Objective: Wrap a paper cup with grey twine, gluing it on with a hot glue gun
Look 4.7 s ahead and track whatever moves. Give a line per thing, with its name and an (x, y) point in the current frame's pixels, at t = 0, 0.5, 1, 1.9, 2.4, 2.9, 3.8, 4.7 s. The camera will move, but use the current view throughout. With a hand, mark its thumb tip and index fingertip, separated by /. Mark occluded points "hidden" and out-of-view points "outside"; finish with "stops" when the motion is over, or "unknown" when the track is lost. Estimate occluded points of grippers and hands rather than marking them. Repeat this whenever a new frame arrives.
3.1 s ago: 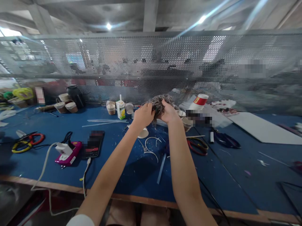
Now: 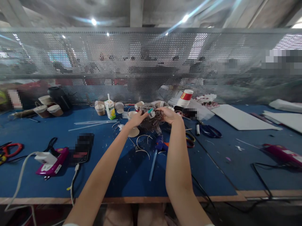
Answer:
bundle of grey twine: (151, 119) (153, 128) (150, 130) (144, 135) (144, 136) (144, 137) (148, 118) (152, 114)
paper cup partly wrapped in twine: (134, 132) (134, 132) (134, 132) (134, 132) (134, 132) (132, 131) (133, 131) (132, 118)
left hand: (159, 113)/(157, 114) (158, 121)/(157, 124) (148, 105)/(151, 107) (158, 116)/(160, 114) (143, 130)/(142, 116) (142, 131)/(140, 112) (141, 134)/(142, 118) (141, 116)/(137, 115)

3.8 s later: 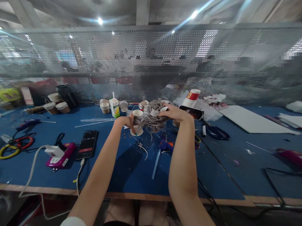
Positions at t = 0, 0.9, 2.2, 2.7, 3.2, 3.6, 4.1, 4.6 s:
bundle of grey twine: (152, 117) (156, 113) (152, 111) (151, 113) (150, 112) (150, 112) (151, 110) (153, 109)
paper cup partly wrapped in twine: (137, 129) (136, 116) (142, 128) (139, 128) stops
left hand: (144, 132)/(145, 117) (145, 115)/(141, 114) (155, 122)/(151, 123) (138, 133)/(143, 126) (135, 133)/(137, 131) (136, 137)/(138, 134) (131, 119)/(130, 114) (138, 130)/(140, 128)
right hand: (167, 114)/(166, 106) (167, 111)/(167, 105) (165, 107)/(166, 105) (162, 108)/(165, 106) (163, 107)/(165, 104) (163, 107)/(164, 105) (165, 104)/(167, 102) (167, 103)/(169, 100)

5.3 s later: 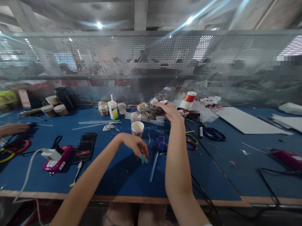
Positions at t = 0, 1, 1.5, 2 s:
bundle of grey twine: (152, 110) (150, 110) (150, 106) (144, 104)
left hand: (154, 158)/(159, 157) (143, 156)/(147, 145) (135, 119)/(133, 116) (147, 100)/(149, 101)
right hand: (165, 105)/(167, 102) (163, 105)/(165, 102) (164, 103)/(167, 101) (158, 97)/(158, 98)

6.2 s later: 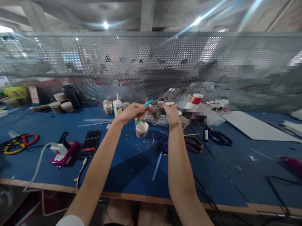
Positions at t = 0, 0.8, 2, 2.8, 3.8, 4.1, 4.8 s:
crumpled white paper scrap: hidden (144, 127) hidden (153, 130) stops
left hand: (160, 107)/(156, 117) (162, 118)/(158, 124) (148, 103)/(149, 110) (154, 109)/(149, 115) (151, 132)/(154, 131) (152, 134)/(159, 124) (162, 127)/(164, 125)

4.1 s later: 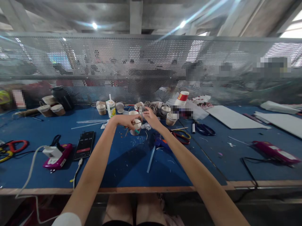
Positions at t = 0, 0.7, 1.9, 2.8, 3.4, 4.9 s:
paper cup partly wrapped in twine: (135, 127) (139, 130) (139, 130) (139, 130) (139, 130) (131, 137)
blue hot glue gun: (159, 142) (159, 142) (159, 142) (159, 142) (159, 142) (165, 130)
strand of grey twine: hidden hidden hidden (132, 140) (132, 144) (146, 145)
left hand: (146, 131)/(153, 121) (155, 124)/(157, 122) (121, 99)/(121, 103) (151, 120)/(142, 121) (132, 126)/(129, 127) (138, 146)/(142, 122)
right hand: (154, 114)/(152, 110) (156, 118)/(157, 123) (167, 117)/(165, 126) (151, 128)/(151, 123) (148, 154)/(153, 148) (171, 133)/(173, 134)

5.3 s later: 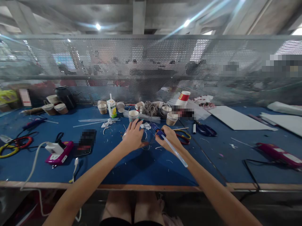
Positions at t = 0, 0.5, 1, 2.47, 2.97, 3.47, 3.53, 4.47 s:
paper cup partly wrapped in twine: (127, 136) (130, 135) (130, 135) (130, 135) (130, 135) (130, 135) (130, 135) (134, 135)
blue hot glue gun: (159, 132) (170, 125) (170, 124) (162, 135) (162, 135) (164, 132) (164, 131) (161, 130)
white charging cable: (39, 196) (39, 196) (39, 196) (39, 196) (57, 145) (96, 142) (99, 141) (101, 145)
left hand: (158, 142)/(155, 132) (160, 138)/(160, 141) (162, 143)/(162, 137) unknown
right hand: (168, 134)/(173, 134) (176, 125)/(179, 127) (177, 124)/(177, 129) (170, 136)/(173, 137) (170, 136)/(174, 137) (169, 135)/(172, 138) (169, 134)/(171, 139) (164, 137)/(166, 143)

